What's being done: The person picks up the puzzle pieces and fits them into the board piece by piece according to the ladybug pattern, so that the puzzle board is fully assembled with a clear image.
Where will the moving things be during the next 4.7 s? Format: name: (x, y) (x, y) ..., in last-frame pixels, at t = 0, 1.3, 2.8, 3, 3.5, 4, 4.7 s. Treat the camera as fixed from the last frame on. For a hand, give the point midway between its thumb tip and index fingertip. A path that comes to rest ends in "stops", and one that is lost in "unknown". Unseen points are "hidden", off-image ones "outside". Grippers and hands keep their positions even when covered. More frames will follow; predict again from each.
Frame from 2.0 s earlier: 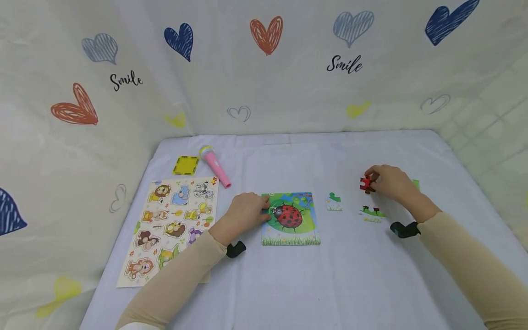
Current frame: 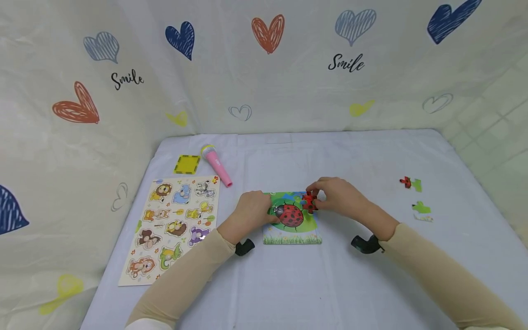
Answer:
red spotted puzzle piece: (309, 202) (288, 212) stops
left hand: (279, 220) (282, 218) (283, 220) (283, 220) (283, 221) (285, 213) (286, 209)
right hand: (320, 198) (297, 212) (305, 213) (313, 209) (334, 201) (363, 192) (413, 185)

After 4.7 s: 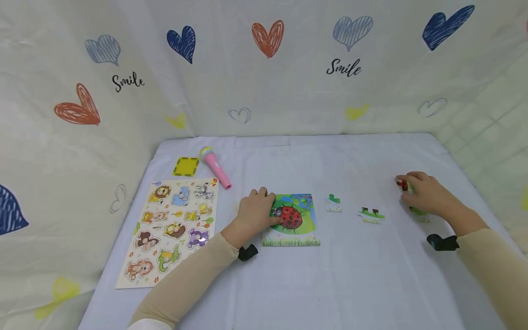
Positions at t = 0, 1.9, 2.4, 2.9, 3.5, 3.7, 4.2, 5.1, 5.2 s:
red and green puzzle piece: (403, 184) (399, 192) (396, 193) (392, 191) (355, 195) (345, 197) (320, 209) (309, 211) (306, 213)
right hand: (409, 187) (410, 197) (407, 196) (396, 192) (361, 195) (351, 198) (326, 209) (316, 210) (314, 210)

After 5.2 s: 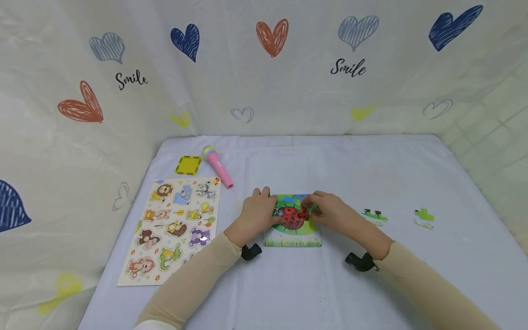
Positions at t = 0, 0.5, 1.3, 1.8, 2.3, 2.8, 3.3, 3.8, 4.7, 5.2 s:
dark green and white puzzle piece: hidden hidden hidden (337, 203) (335, 204) (309, 209) (282, 218) (277, 219) (281, 223) (281, 223)
ladybug puzzle board: (292, 220) (292, 220) (292, 220) (292, 220) (292, 219) (293, 211) stops
left hand: (287, 212) (287, 211) (290, 213) (281, 224) (279, 223) (281, 215) (282, 216) (283, 216) (284, 223) (286, 225)
right hand: (316, 211) (309, 214) (316, 215) (344, 204) (342, 206) (317, 210) (290, 221) (286, 221) (364, 210) (374, 215)

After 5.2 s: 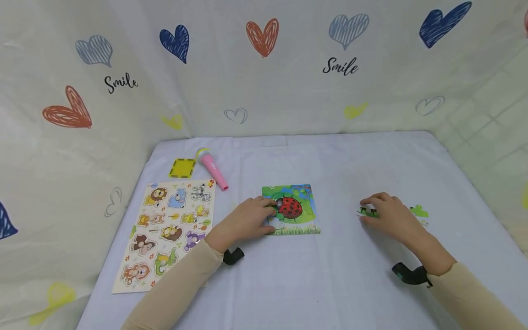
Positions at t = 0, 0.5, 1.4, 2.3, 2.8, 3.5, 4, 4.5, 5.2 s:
grass puzzle piece with black ladybug legs: (369, 213) (368, 212) (366, 215) (351, 211) (328, 213) (301, 220) (290, 221) stops
left hand: (281, 225) (283, 226) (283, 226) (283, 226) (282, 225) (281, 218) (281, 217) (284, 215) (286, 213)
right hand: (369, 213) (371, 213) (375, 212) (360, 204) (336, 205) (308, 210) (298, 212) (295, 213) (311, 215)

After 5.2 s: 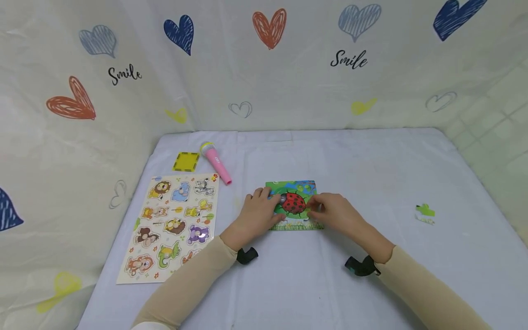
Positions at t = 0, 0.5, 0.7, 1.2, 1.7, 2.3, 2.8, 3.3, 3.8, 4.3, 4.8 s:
light green and white puzzle piece: (425, 214) (425, 214) (425, 214) (425, 214) (425, 214) (425, 214) (425, 212) (425, 211) (423, 212) (404, 210) (377, 205)
right hand: (315, 212) (310, 216) (309, 218) (310, 220) (313, 222) (349, 210) (397, 209) (432, 212) (428, 216) (411, 213) (386, 208)

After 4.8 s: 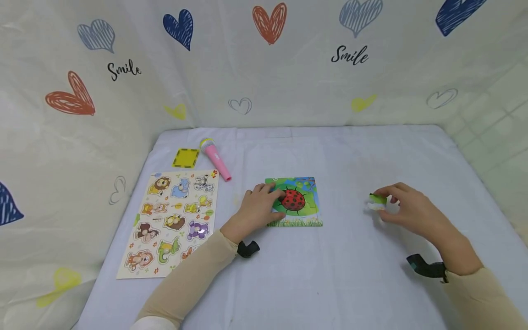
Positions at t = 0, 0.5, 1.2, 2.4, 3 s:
light green and white puzzle piece: (376, 202) (350, 204) (321, 213) (310, 218) (311, 218)
right hand: (385, 206) (360, 208) (333, 216) (318, 218) (320, 218)

